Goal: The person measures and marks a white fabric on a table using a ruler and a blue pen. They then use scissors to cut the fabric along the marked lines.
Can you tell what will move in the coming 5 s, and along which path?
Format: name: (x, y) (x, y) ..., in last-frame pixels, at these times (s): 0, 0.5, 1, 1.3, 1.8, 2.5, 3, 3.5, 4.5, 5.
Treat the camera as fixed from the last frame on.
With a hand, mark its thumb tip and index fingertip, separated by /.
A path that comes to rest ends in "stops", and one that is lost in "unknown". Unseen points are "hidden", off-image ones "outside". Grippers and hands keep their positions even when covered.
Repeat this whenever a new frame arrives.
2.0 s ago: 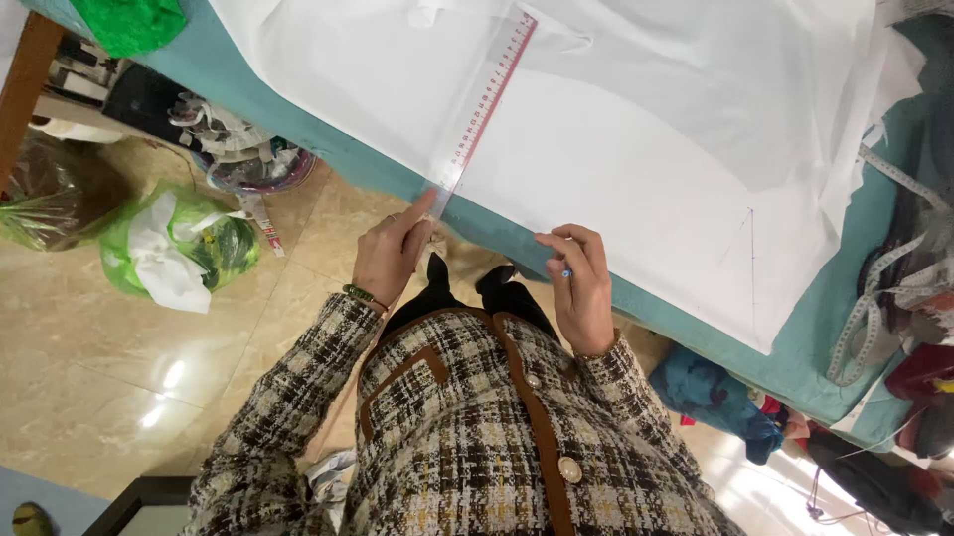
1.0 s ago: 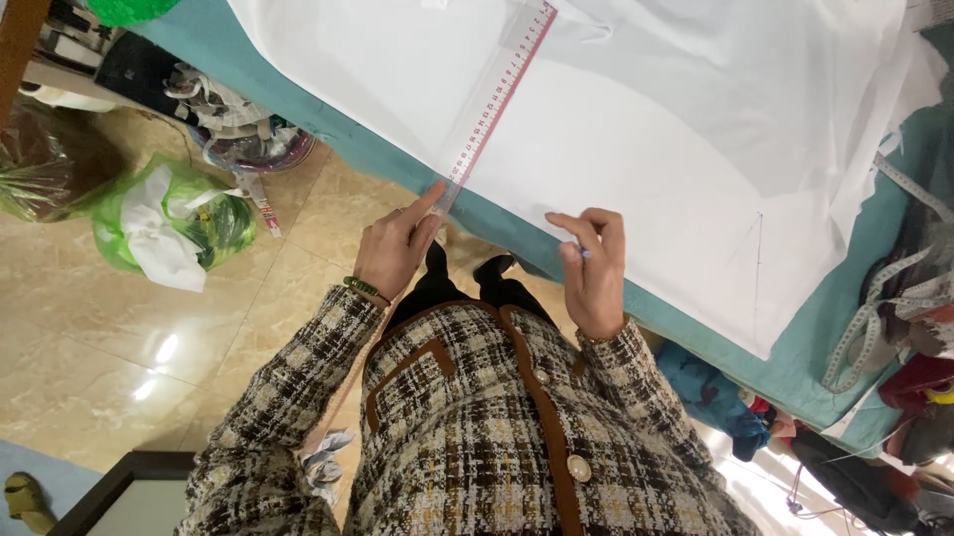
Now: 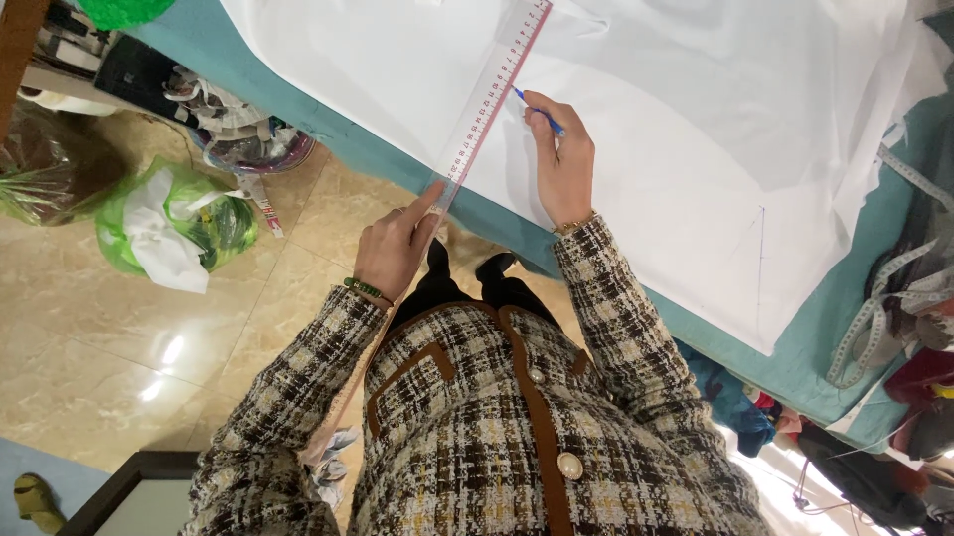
long clear ruler with red edge: (444, 194) (444, 195) (421, 246) (403, 288) (404, 286) (408, 278) (409, 274) (408, 274) (350, 194) (558, 146)
blue pen: (540, 113) (508, 172) (550, 219) (561, 206) (555, 187) (550, 119) (544, 106) (543, 104) (635, 214) (715, 271)
left hand: (434, 219)/(437, 181) (435, 217)/(442, 184) (416, 261)/(419, 231) (397, 303)/(399, 275) (401, 296)/(404, 272) (402, 295)/(404, 273) (403, 292)/(406, 269) (403, 291)/(402, 265) (348, 228)/(327, 191) (574, 124)/(597, 126)
right hand: (539, 114)/(528, 96) (493, 169)/(484, 152) (555, 215)/(532, 210) (572, 203)/(547, 200) (565, 185)/(544, 181) (565, 121)/(546, 109) (555, 106)/(535, 96) (550, 103)/(533, 95) (622, 205)/(594, 212) (656, 246)/(714, 216)

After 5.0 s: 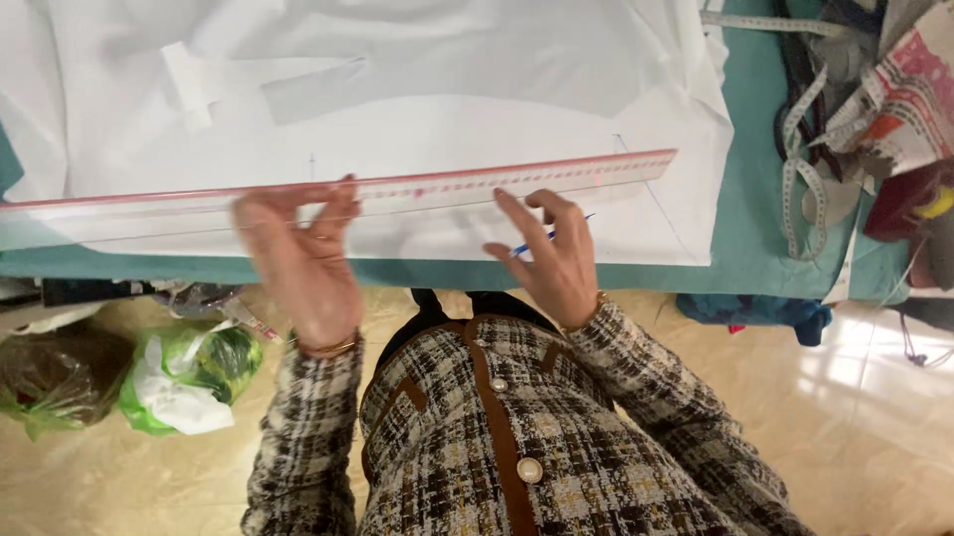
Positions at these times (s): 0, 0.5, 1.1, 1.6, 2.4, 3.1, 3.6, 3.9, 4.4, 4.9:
long clear ruler with red edge: (331, 205) (459, 35) (511, 41) stops
blue pen: (543, 238) (782, 242) (657, 243) (672, 184) (638, 167) (635, 168) (640, 166) (641, 163) stops
left hand: (251, 214)/(296, 195) (472, 35)/(477, 22) (589, 178)/(600, 165) (631, 124)/(640, 119) (634, 108)/(647, 111) (635, 107)/(649, 110) (636, 106)/(650, 110) (637, 105)/(650, 109) (641, 103)/(652, 109) (628, 122)/(642, 116)
right hand: (485, 240)/(505, 193) (832, 243)/(765, 219) (664, 236)/(652, 238) (674, 175)/(672, 177) (642, 157)/(641, 166) (639, 158)/(638, 168) (644, 157)/(643, 167) (644, 154)/(644, 163) (648, 154)/(646, 164) (648, 154)/(650, 158)

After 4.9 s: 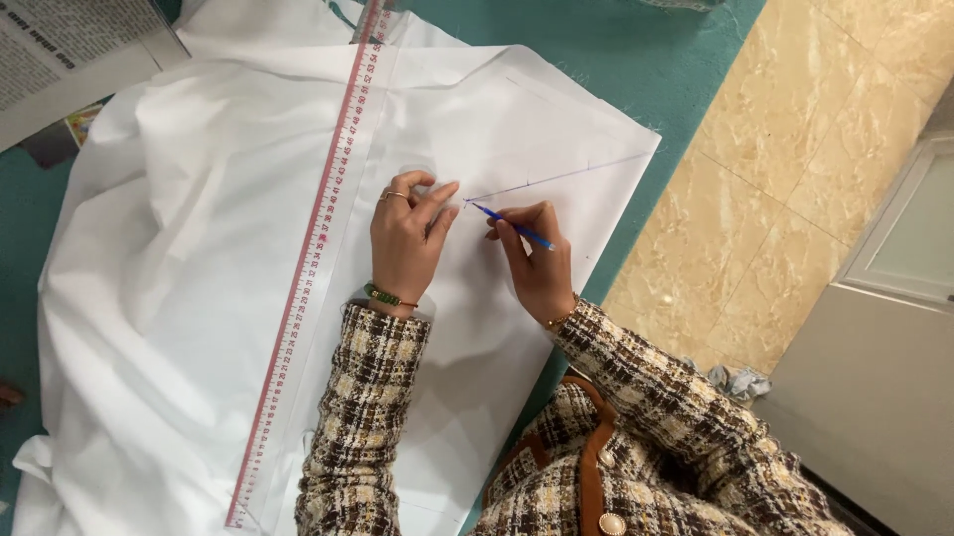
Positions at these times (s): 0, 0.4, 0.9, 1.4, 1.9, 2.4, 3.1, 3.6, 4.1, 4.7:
blue pen: (513, 225) (502, 225) (513, 226) (513, 224) (519, 225) (529, 224) (573, 208) (582, 202) (585, 200) (605, 186)
right hand: (504, 221)/(509, 219) (493, 221)/(499, 219) (503, 222)/(510, 221) (503, 220)/(510, 218) (510, 220)/(515, 219) (520, 218)/(528, 220) (560, 200)/(568, 203) (569, 194)/(577, 197) (574, 192)/(581, 195) (593, 180)/(600, 183)

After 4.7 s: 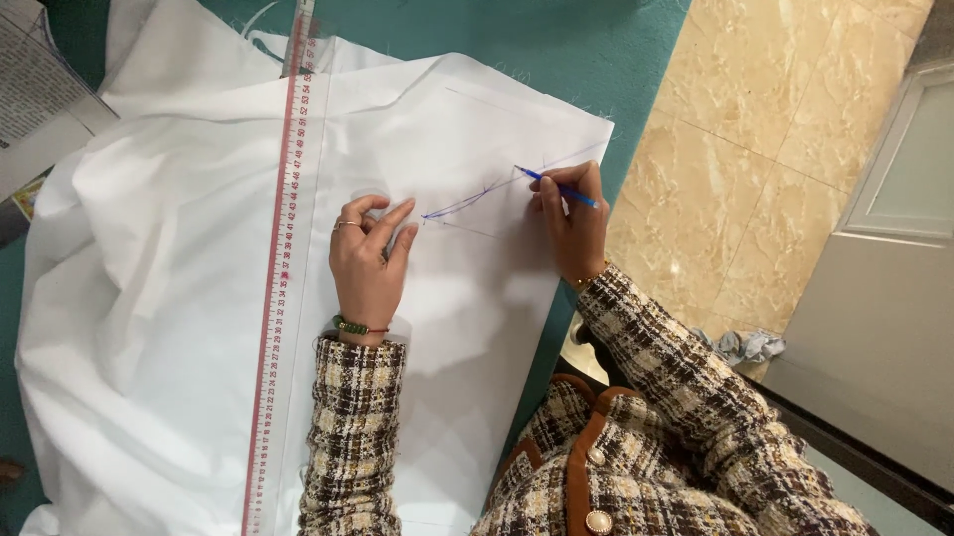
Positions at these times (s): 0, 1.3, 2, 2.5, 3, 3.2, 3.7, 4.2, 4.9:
blue pen: (558, 186) (597, 165) (606, 161) (714, 154) (672, 99) (628, 89) (614, 93) (618, 96) (622, 90)
left hand: (412, 222)/(410, 202) (415, 223)/(413, 202) (415, 223)/(414, 203) (423, 222)/(416, 205) (620, 231)/(598, 195) (644, 195)/(605, 164) (652, 179)/(620, 167) (656, 179)/(625, 165) (661, 177)/(630, 164)
right hand: (544, 182)/(552, 184) (586, 155)/(590, 158) (600, 150)/(604, 154) (702, 147)/(699, 140) (652, 96)/(652, 104) (606, 101)/(613, 103) (596, 115)/(606, 113) (603, 117)/(612, 115) (604, 112)/(615, 112)

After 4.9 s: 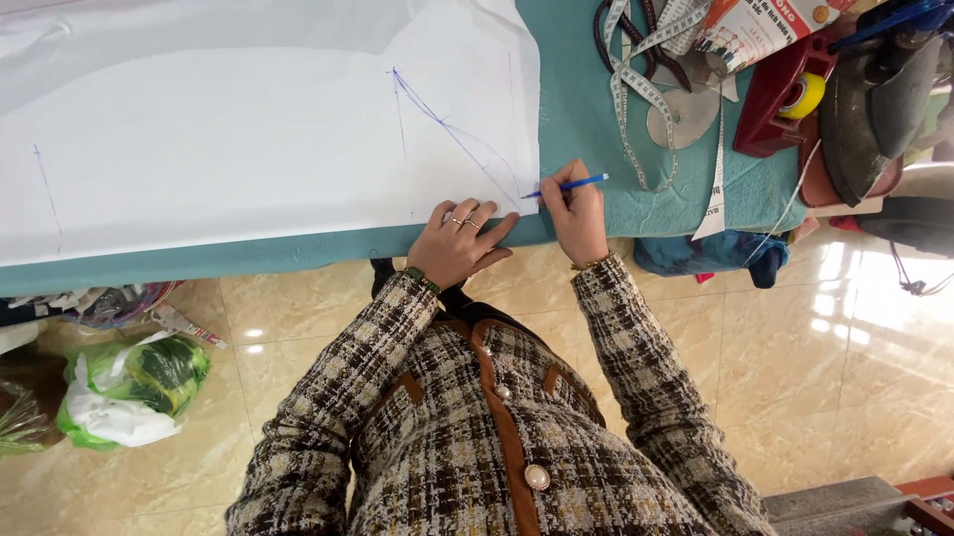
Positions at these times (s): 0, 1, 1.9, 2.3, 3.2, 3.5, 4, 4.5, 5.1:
blue pen: (566, 186) (565, 167) (569, 192) (571, 188) (558, 143) (585, 174) (507, 226) (462, 172) (448, 151)
left hand: (515, 248)/(514, 213) (516, 247)/(515, 212) (516, 248)/(515, 212) (515, 248)/(515, 213) (516, 248)/(514, 214) (515, 251)/(513, 215) (399, 152)/(398, 141) (413, 124)/(416, 117) (408, 113)/(411, 101)
right hand: (545, 182)/(549, 191) (545, 167)/(550, 174) (549, 188)/(554, 195) (551, 185)/(556, 192) (538, 141)/(544, 150) (567, 163)/(570, 170) (500, 215)/(498, 209) (458, 160)/(464, 165) (450, 138)/(454, 148)

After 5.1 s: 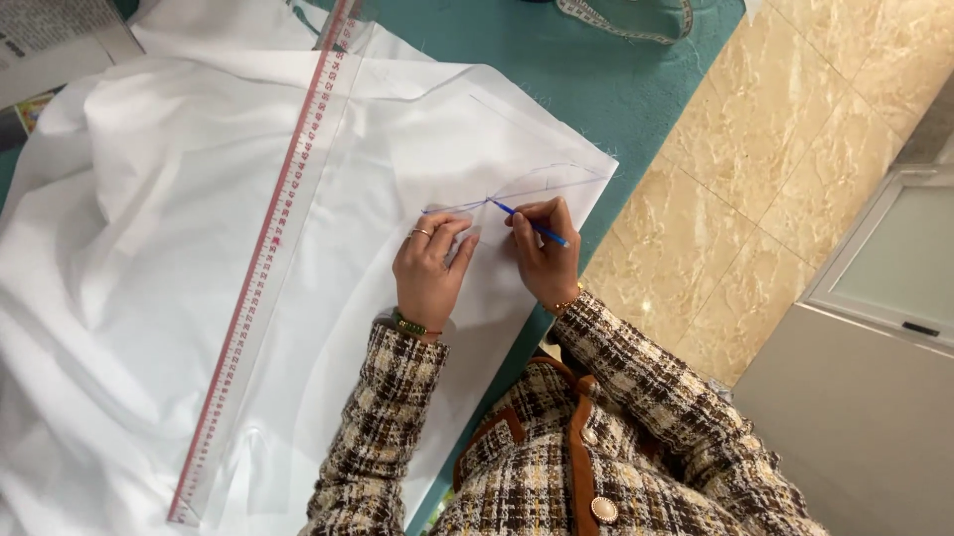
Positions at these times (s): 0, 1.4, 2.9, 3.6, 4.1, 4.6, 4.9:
blue pen: (529, 222) (593, 194) (621, 130) (629, 134) (628, 128) (601, 121) (575, 114)
left hand: (476, 234)/(470, 226) (477, 232)/(472, 224) (633, 215)/(611, 197) stops
right hand: (520, 214)/(528, 215) (588, 179)/(590, 183) (598, 146)/(610, 147) (608, 146)/(622, 149) (605, 145)/(622, 146) (582, 135)/(593, 135) (556, 134)/(567, 135)

